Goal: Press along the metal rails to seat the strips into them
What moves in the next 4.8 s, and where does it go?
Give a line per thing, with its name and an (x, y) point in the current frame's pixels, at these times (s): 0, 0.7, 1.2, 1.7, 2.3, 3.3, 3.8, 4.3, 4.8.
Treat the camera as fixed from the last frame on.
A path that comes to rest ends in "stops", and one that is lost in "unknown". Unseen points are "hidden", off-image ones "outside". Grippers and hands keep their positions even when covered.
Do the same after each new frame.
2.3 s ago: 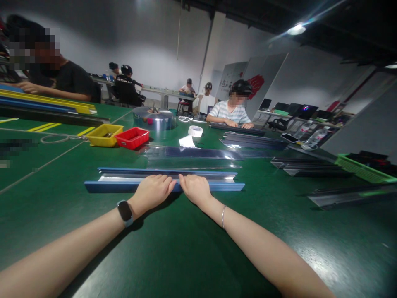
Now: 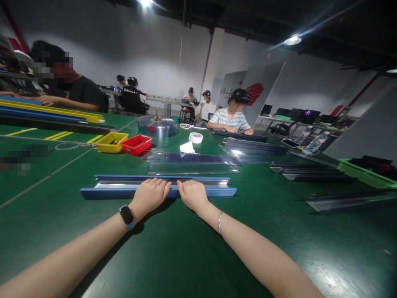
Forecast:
blue metal channel rail: (163, 186) (162, 187) (159, 188) (158, 187) (156, 186) stops

